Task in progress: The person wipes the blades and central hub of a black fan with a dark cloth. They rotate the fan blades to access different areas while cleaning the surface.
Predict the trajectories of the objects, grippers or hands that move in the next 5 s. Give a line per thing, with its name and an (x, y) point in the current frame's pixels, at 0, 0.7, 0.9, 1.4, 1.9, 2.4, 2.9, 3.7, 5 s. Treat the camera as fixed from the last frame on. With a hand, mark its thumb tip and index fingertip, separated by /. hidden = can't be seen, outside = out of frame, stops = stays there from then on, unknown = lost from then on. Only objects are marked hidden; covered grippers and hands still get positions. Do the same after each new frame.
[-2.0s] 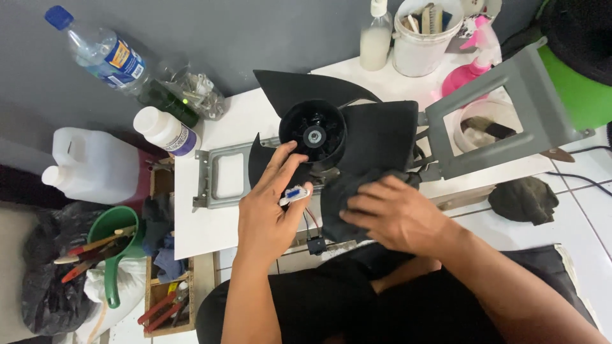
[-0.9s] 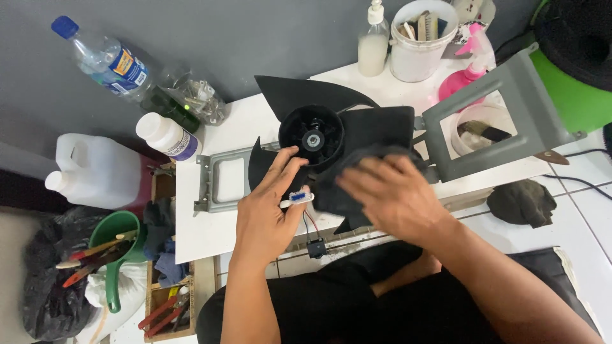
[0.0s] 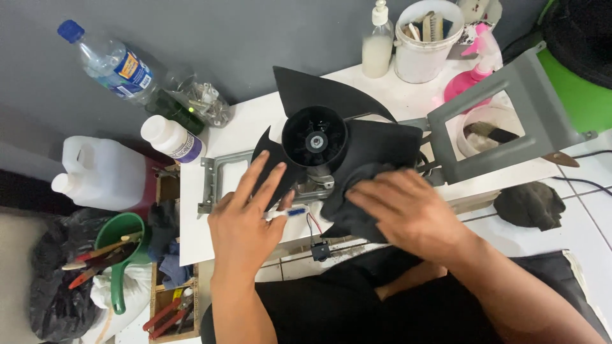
dark grey wiping cloth: (361, 201) (412, 214) (403, 211) (380, 148) (366, 153) (362, 169) (358, 191) (371, 161) (365, 205)
white and blue toothbrush: (290, 212) (327, 223) (323, 225) (327, 226) (314, 214) (310, 218) (305, 215) (303, 211) (300, 209)
left hand: (285, 194)/(286, 166) (328, 202)/(311, 159) (344, 212)/(305, 158) (325, 217)/(311, 159) (303, 214)/(311, 168) (303, 202)/(310, 172) (308, 194)/(311, 166) (309, 194)/(310, 163) (314, 194)/(312, 165)
right hand: (376, 214)/(357, 195) (414, 204)/(408, 181) (420, 200)/(418, 178) (397, 176)/(386, 139) (372, 186)/(354, 158) (373, 194)/(352, 175) (367, 214)/(349, 200) (371, 199)/(360, 172) (373, 227)/(352, 218)

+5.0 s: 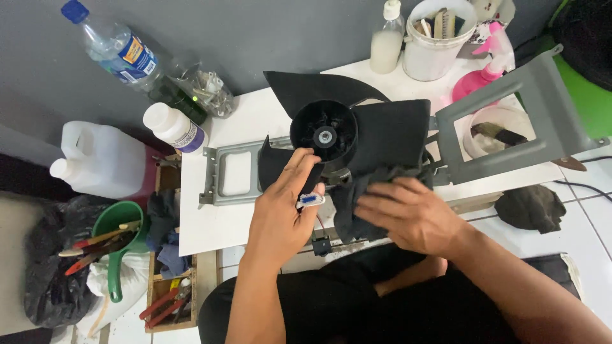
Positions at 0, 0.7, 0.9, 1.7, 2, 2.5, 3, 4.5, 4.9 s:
dark grey wiping cloth: (371, 199) (400, 121) (395, 140) (431, 174) (415, 236) (367, 166) (370, 132) (361, 200) (368, 218)
white and blue toothbrush: (308, 200) (309, 201) (305, 200) (298, 219) (318, 225) (321, 208) (314, 201) (310, 202) (305, 202)
left hand: (323, 186)/(321, 156) (322, 190)/(324, 157) (314, 187)/(321, 155) (299, 184)/(292, 162) (311, 226)/(317, 160) (322, 212)/(317, 153) (300, 205)/(315, 154) (314, 191)/(322, 156) (313, 188)/(320, 155)
right hand: (378, 221)/(357, 211) (409, 141)/(389, 115) (390, 183)/(375, 153) (437, 185)/(442, 145) (408, 246)/(403, 202) (396, 188)/(374, 162) (373, 173)/(366, 139) (382, 212)/(357, 197) (374, 238)/(351, 224)

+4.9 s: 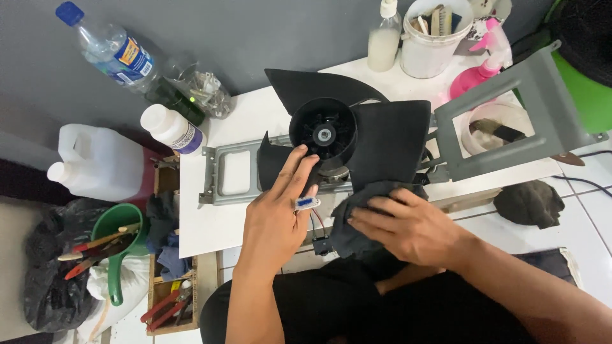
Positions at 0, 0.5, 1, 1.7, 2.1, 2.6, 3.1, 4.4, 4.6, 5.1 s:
dark grey wiping cloth: (368, 218) (368, 216) (375, 188) (372, 150) (350, 135) (349, 134) (362, 140) (330, 138) (306, 152) (324, 95)
left hand: (314, 189)/(320, 156) (315, 189)/(321, 155) (313, 189)/(320, 155) (317, 192)/(321, 156) (319, 194)/(321, 154) (317, 193)/(320, 154) (316, 195)/(319, 154) (310, 189)/(305, 162) (304, 198)/(304, 177) (301, 195)/(300, 161)
right hand: (375, 238)/(352, 224) (379, 235)/(355, 221) (380, 213)/(359, 192) (385, 179)/(370, 153) (367, 148)/(355, 112) (358, 140)/(351, 109) (361, 139)/(361, 111) (335, 134)/(341, 133) (310, 177)/(308, 152) (330, 91)/(344, 67)

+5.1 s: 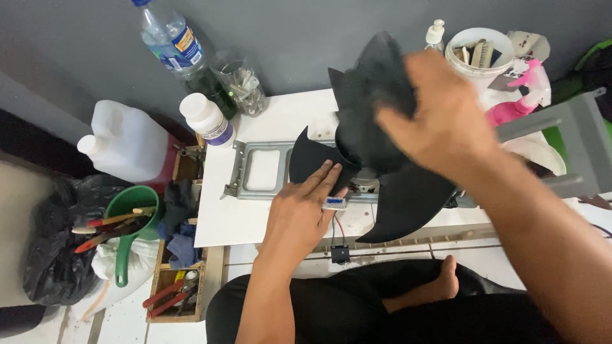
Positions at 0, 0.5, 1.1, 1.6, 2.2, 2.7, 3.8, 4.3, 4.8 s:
dark grey wiping cloth: (375, 105) (340, 136) (359, 90) (358, 156) (357, 165) (365, 166) (376, 162) (370, 169) (371, 170)
white and blue toothbrush: (334, 203) (337, 204) (333, 200) (337, 203) (335, 203) (330, 199) (349, 211) (345, 209) (340, 205)
left hand: (333, 199)/(338, 166) (327, 206)/(338, 166) (345, 190)/(340, 169) (334, 201)/(336, 183) (335, 198)/(335, 181) (336, 194)/(333, 180) (334, 213)/(354, 165) (338, 204)/(352, 166) (336, 200)/(351, 165)
right hand: (383, 103)/(398, 82) (351, 152)/(367, 157) (387, 106)/(395, 94) (380, 166)/(379, 155) (392, 153)/(377, 157) (399, 159)/(377, 155) (399, 170)/(389, 149) (396, 158)/(384, 158) (387, 154)/(389, 163)

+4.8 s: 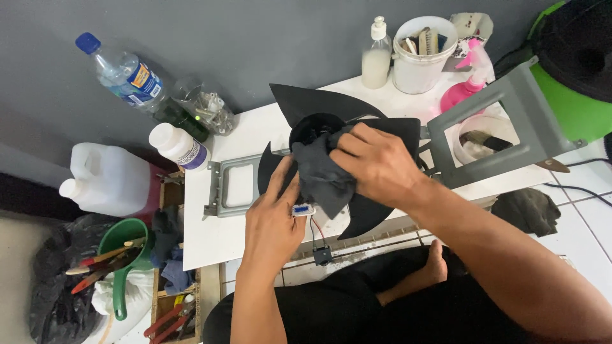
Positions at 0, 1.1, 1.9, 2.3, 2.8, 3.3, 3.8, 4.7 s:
dark grey wiping cloth: (324, 172) (334, 189) (389, 171) (420, 169) (371, 141) (362, 159) (354, 165) (348, 177)
white and blue toothbrush: (302, 209) (309, 206) (292, 204) (310, 235) (317, 210) (329, 211) (331, 213) (324, 212)
left hand: (298, 205)/(307, 170) (305, 201)/(313, 168) (291, 197)/(306, 164) (334, 214)/(315, 175) (321, 207)/(314, 161) (326, 216)/(318, 162) (327, 225)/(319, 162) (316, 223)/(318, 168)
right hand: (335, 154)/(341, 163) (347, 208)/(351, 188) (424, 208)/(430, 199) (436, 188)/(424, 166) (381, 169)/(389, 181) (372, 184)/(374, 171) (364, 203)/(364, 193) (371, 193)/(371, 183)

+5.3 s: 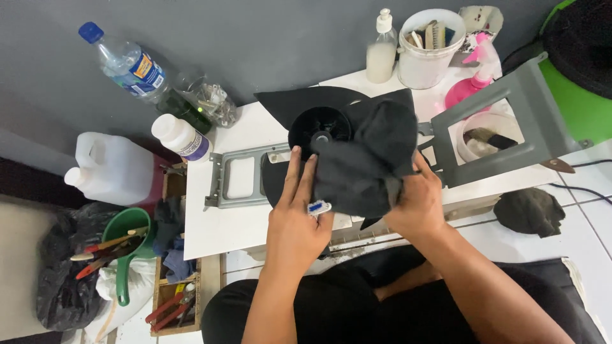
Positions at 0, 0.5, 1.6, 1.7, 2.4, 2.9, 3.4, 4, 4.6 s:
dark grey wiping cloth: (366, 161) (345, 173) (367, 212) (374, 202) (381, 169) (378, 169) (466, 248) (540, 225) (540, 225)
white and blue toothbrush: (318, 207) (319, 205) (314, 202) (309, 201) (310, 200) (303, 201) (288, 211) (283, 229) (278, 226)
left hand: (317, 212)/(316, 160) (311, 213)/(315, 160) (314, 194)/(314, 157) (311, 194)/(312, 156) (313, 194)/(313, 157) (310, 194)/(312, 155) (308, 191)/(306, 158) (307, 207)/(297, 182) (296, 206)/(293, 179)
right hand: (377, 188)/(386, 171) (366, 190)/(362, 185) (382, 225)/(367, 218) (403, 214)/(378, 194) (417, 183)/(396, 148) (411, 179)/(392, 155) (506, 256)/(462, 225) (520, 219)/(516, 208) (417, 189)/(403, 180)

